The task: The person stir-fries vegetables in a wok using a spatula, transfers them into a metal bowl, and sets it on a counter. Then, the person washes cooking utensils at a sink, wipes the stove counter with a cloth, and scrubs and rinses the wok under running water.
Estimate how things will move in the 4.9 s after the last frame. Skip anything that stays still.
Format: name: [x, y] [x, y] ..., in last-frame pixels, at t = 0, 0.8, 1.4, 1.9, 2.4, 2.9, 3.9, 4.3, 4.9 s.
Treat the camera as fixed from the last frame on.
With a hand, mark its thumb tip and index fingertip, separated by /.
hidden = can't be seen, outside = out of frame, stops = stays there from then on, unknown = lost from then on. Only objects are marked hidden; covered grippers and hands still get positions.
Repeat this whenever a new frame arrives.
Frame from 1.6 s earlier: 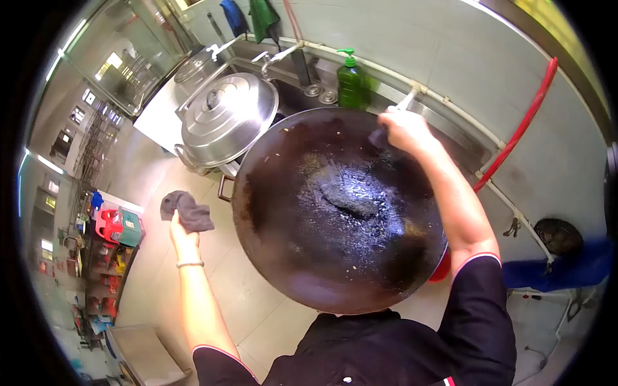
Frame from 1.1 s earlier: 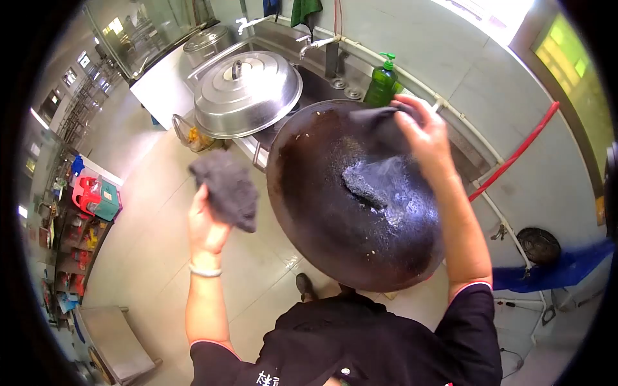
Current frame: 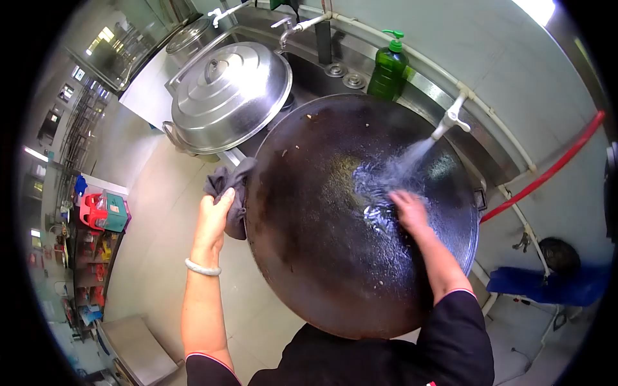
steel wool scrubber: [396, 201] [383, 177] [436, 163] [272, 221] [372, 170] [291, 150] [354, 213] [330, 286] [399, 194]
right hand: [404, 207]/[393, 193] [379, 195]/[376, 181] [423, 163]/[431, 150] [298, 229]/[279, 217] [364, 183]/[367, 166] [280, 171]/[289, 156] [350, 221]/[351, 206] [350, 313]/[338, 295] [402, 195]/[401, 181]

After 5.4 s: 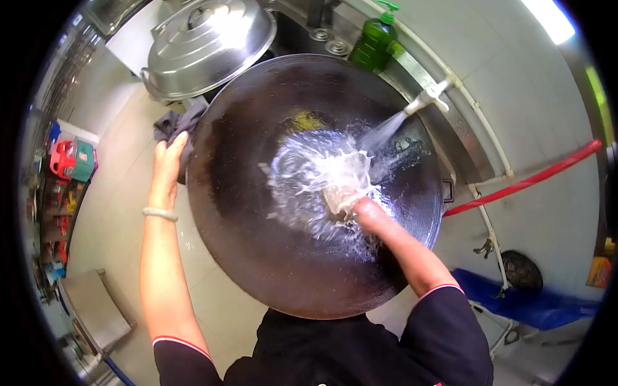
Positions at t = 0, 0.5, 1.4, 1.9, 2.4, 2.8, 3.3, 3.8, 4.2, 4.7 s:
large black wok: [315, 186] [302, 168] [299, 191] [320, 193] [328, 190] [335, 189] [320, 188] [192, 165] [185, 135] [327, 176]
gray cloth: [180, 125] [179, 127] [179, 126] [180, 124] [178, 128] [178, 129] [168, 125] hidden hidden [149, 160]
steel wool scrubber: [341, 198] [393, 132] [360, 189] [339, 234] [409, 191] [454, 199] [439, 201] [344, 197] [330, 200] [434, 152]
left hand: [185, 132]/[185, 132] [185, 129]/[182, 130] [184, 132]/[178, 137] [185, 131]/[184, 134] [186, 131]/[181, 133] [188, 130]/[181, 135] [175, 128]/[173, 120] unknown
right hand: [358, 211]/[353, 204] [385, 131]/[398, 115] [357, 198]/[348, 187] [358, 239]/[347, 223] [402, 197]/[408, 182] [458, 180]/[466, 179] [443, 182]/[443, 178] [346, 184]/[343, 181] [330, 182]/[329, 179] [434, 156]/[439, 151]

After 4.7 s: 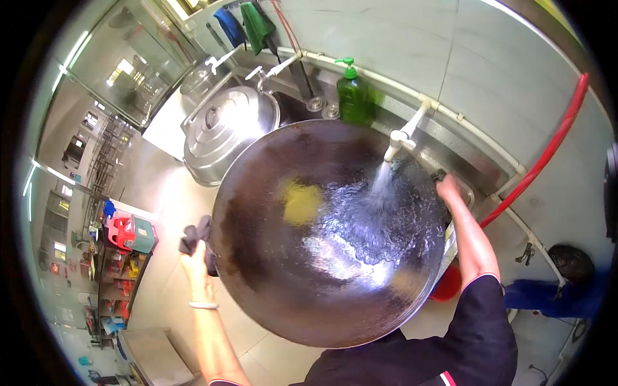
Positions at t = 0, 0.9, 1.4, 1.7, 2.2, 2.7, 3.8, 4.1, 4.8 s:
large black wok: [328, 234] [313, 234] [303, 229] [293, 229] [291, 223] [287, 228] [317, 247] [322, 237] [313, 219]
gray cloth: [197, 239] [209, 249] stops
steel wool scrubber: [440, 179] [337, 182] [271, 189] [373, 195] [327, 148] [316, 302] [402, 270] [368, 238] [295, 142]
left hand: [200, 240]/[191, 229] [216, 251]/[206, 243] stops
right hand: [441, 183]/[446, 176] [339, 203]/[332, 188] [282, 212]/[274, 195] [366, 215]/[366, 195] [316, 167]/[323, 148] [323, 310]/[306, 296] [404, 285]/[393, 272] [367, 248]/[364, 234] [292, 173]/[291, 152]

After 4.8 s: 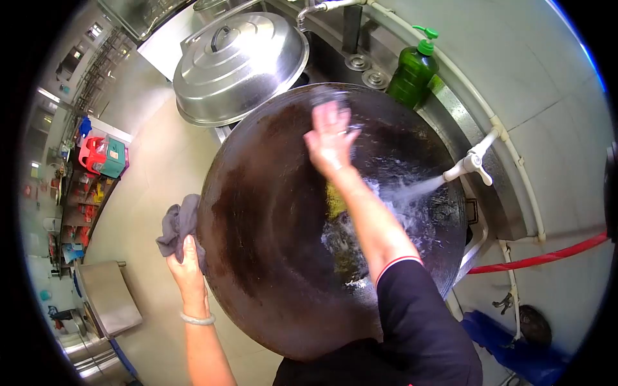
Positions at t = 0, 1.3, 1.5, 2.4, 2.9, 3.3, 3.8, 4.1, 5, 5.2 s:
large black wok: [331, 220] [342, 240] [337, 242] [344, 242] [332, 246] [217, 252] [185, 279] [188, 309] [202, 327] outside
gray cloth: [180, 227] [178, 230] [179, 228] [179, 229] [169, 239] hidden hidden hidden hidden hidden
steel wool scrubber: [329, 103] [419, 246] stops
left hand: [187, 236]/[177, 224] [187, 236]/[178, 222] [188, 237]/[183, 226] [190, 237]/[184, 225] [172, 243]/[163, 221] unknown
right hand: [310, 142]/[320, 114] [464, 230]/[476, 209] [406, 206]/[420, 194] [478, 218]/[482, 211] [465, 206]/[464, 206] [384, 232]/[383, 222] [359, 227]/[361, 216] [493, 206]/[502, 191] [379, 228]/[374, 226] [386, 252]/[384, 244]

